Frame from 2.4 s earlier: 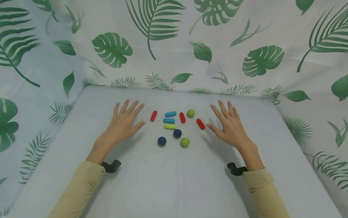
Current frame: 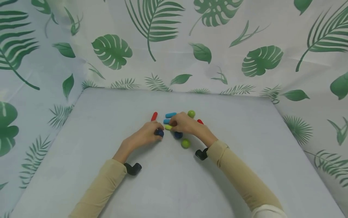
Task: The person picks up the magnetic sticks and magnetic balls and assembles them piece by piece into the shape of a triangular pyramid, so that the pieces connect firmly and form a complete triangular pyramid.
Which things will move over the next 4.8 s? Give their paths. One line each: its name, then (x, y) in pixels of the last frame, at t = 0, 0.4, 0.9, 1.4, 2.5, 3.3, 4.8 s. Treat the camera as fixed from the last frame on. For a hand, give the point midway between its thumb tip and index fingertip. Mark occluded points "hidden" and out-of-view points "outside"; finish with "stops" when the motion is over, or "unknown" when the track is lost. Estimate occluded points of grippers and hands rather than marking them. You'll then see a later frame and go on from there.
dark blue magnetic ball: (178, 135) (178, 135) (178, 135) (178, 130) (184, 131) (179, 131) (166, 150)
yellow-green magnetic stick: (170, 127) (169, 128) (168, 132) (169, 131) (169, 132) (169, 133) (162, 140)
right hand: (176, 128) (175, 129) (174, 132) (178, 133) (186, 133) (182, 135) (169, 152)

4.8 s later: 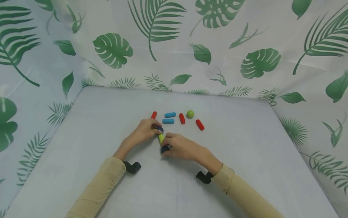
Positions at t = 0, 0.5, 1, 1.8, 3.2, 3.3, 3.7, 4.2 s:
red magnetic stick: (200, 125) (200, 125) (200, 125) (200, 125) (193, 122) (191, 123) (181, 126) (174, 130)
right hand: (168, 151) (178, 131) (187, 121) (205, 119) (198, 124) (196, 124) (186, 127) (180, 131)

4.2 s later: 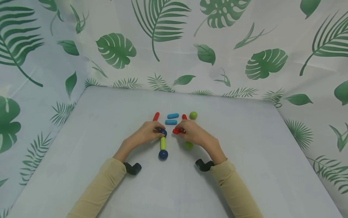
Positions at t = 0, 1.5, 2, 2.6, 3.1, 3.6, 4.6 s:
green magnetic ball: (189, 146) (189, 146) (188, 145) (187, 140) (184, 134) stops
right hand: (183, 133) (189, 137) (192, 142) (192, 140) (188, 134) (192, 128) (191, 121)

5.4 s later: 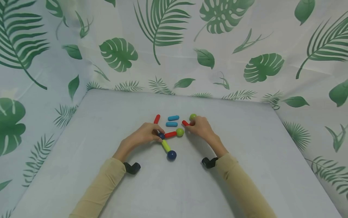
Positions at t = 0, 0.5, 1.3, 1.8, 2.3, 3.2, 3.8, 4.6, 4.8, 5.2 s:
dark blue magnetic ball: (162, 136) (162, 136) (164, 138) (164, 139) (165, 141) (167, 145) stops
dark blue magnetic ball: (172, 156) (175, 153) (181, 152) (183, 148) (186, 146) stops
yellow-green magnetic stick: (166, 146) (168, 145) (172, 145) (174, 144) (176, 144) stops
red magnetic stick: (186, 124) (188, 130) (184, 135) (182, 137) stops
red magnetic stick: (157, 119) (157, 119) (157, 119) (157, 119) (157, 119) (157, 119) (158, 117) (167, 118) (172, 120) (177, 125)
left hand: (169, 137) (170, 138) (172, 139) (173, 140) (175, 143) (163, 121) (163, 119) (173, 120) (178, 122) (184, 127)
right hand: (194, 127) (196, 134) (192, 139) (189, 141) stops

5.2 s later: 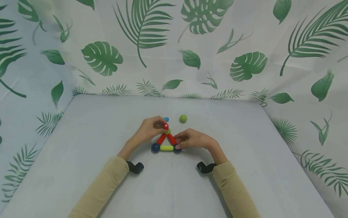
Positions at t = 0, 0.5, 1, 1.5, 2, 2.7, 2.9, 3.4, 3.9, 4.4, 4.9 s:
light blue magnetic stick: (161, 126) (161, 126) (161, 126) (161, 127) (157, 128) (160, 138) stops
left hand: (173, 129) (173, 130) (168, 124) (166, 127) (162, 129) (166, 140) (165, 143) (165, 144) stops
right hand: (180, 143) (181, 144) (181, 144) (182, 144) (182, 144) (181, 144) (181, 144) (181, 144) (178, 128) (170, 119) (171, 122)

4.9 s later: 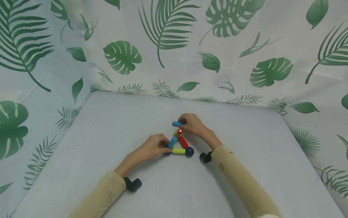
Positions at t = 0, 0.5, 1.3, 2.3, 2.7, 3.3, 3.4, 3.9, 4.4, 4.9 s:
green magnetic ball: (197, 122) (197, 122) (197, 122) (197, 122) (197, 122) (197, 122) (196, 122) (196, 122) (190, 124) (185, 127)
light blue magnetic stick: (177, 124) (184, 127) (188, 142) (186, 143) stops
right hand: (185, 124) (192, 128) (195, 144) (192, 146) (193, 147) (203, 127) (205, 123) (200, 123) (193, 124) (190, 127)

